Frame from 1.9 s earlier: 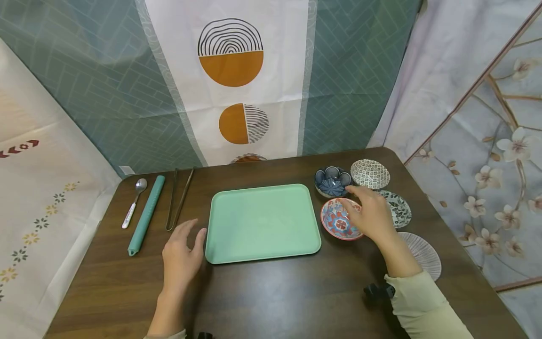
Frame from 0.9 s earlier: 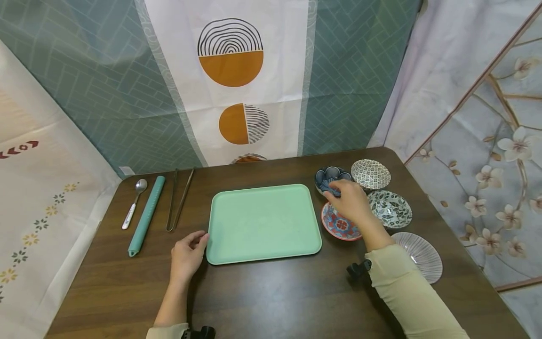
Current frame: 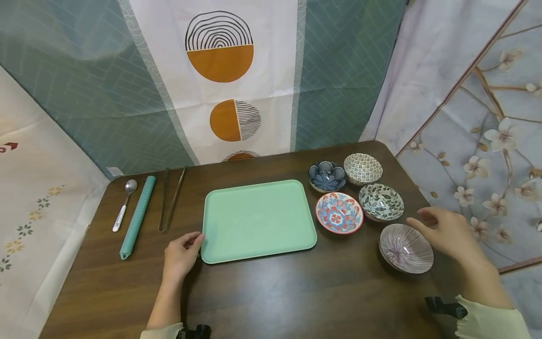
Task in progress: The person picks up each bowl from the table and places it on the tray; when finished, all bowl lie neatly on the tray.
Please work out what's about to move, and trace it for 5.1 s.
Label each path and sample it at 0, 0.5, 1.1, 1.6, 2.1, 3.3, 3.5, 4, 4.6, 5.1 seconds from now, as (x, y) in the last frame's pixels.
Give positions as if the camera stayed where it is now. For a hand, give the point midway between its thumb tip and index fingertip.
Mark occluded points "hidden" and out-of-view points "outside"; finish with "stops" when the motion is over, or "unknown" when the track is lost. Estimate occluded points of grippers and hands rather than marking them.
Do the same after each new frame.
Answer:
purple striped bowl: (406, 249) (407, 250) (398, 236) (355, 208) (302, 193) (234, 198) (227, 198) (222, 196) stops
right hand: (410, 218) (413, 244) (404, 232) (365, 205) (316, 193) (247, 200) (239, 200) (241, 194) (295, 187) (354, 179)

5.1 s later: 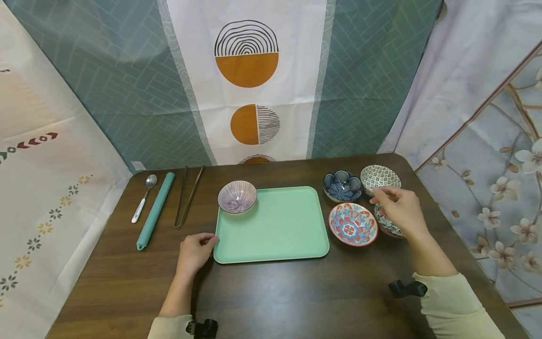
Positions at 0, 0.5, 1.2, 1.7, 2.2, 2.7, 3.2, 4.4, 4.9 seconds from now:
green leaf-patterned bowl: (395, 218) (395, 218) (398, 217) (401, 205) (370, 197) (322, 206) (288, 215) (246, 234) (246, 234)
right hand: (372, 190) (415, 199) (412, 220) (415, 208) (382, 197) (337, 207) (302, 214) (257, 228) (298, 196)

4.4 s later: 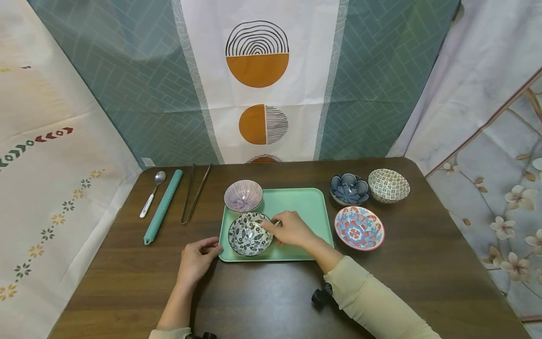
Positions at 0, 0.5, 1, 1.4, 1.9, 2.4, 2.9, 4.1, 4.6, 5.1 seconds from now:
green leaf-patterned bowl: (251, 234) (251, 234) (251, 234) (251, 234) (251, 234) (251, 234) (251, 234) (247, 236) (239, 238) (239, 238)
cream lattice-patterned bowl: (389, 186) (389, 186) (389, 186) (389, 186) (389, 186) (394, 182) (367, 174) (288, 205) (281, 209) (280, 210)
left hand: (218, 244) (218, 243) (219, 240) (219, 240) (219, 240) (219, 240) (218, 239) (225, 237) (213, 232) (214, 240)
right hand: (262, 228) (304, 197) (378, 178) (400, 195) (400, 193) (405, 189) (379, 180) (300, 208) (293, 210) (337, 180)

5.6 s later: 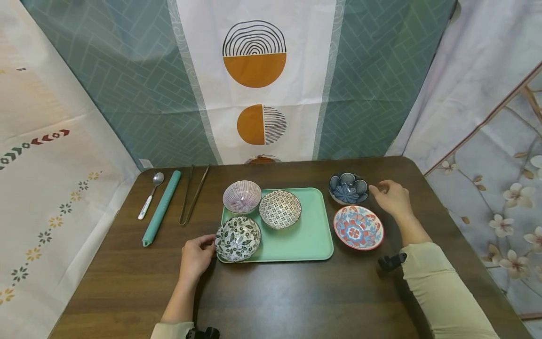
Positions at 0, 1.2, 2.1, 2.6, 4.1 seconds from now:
dark blue flower-shaped bowl: (348, 188) (312, 187) stops
red and blue floral bowl: (359, 228) (359, 228) (359, 228) (359, 227) (325, 232)
right hand: (373, 185) (326, 189) (329, 189) (361, 209) (333, 228)

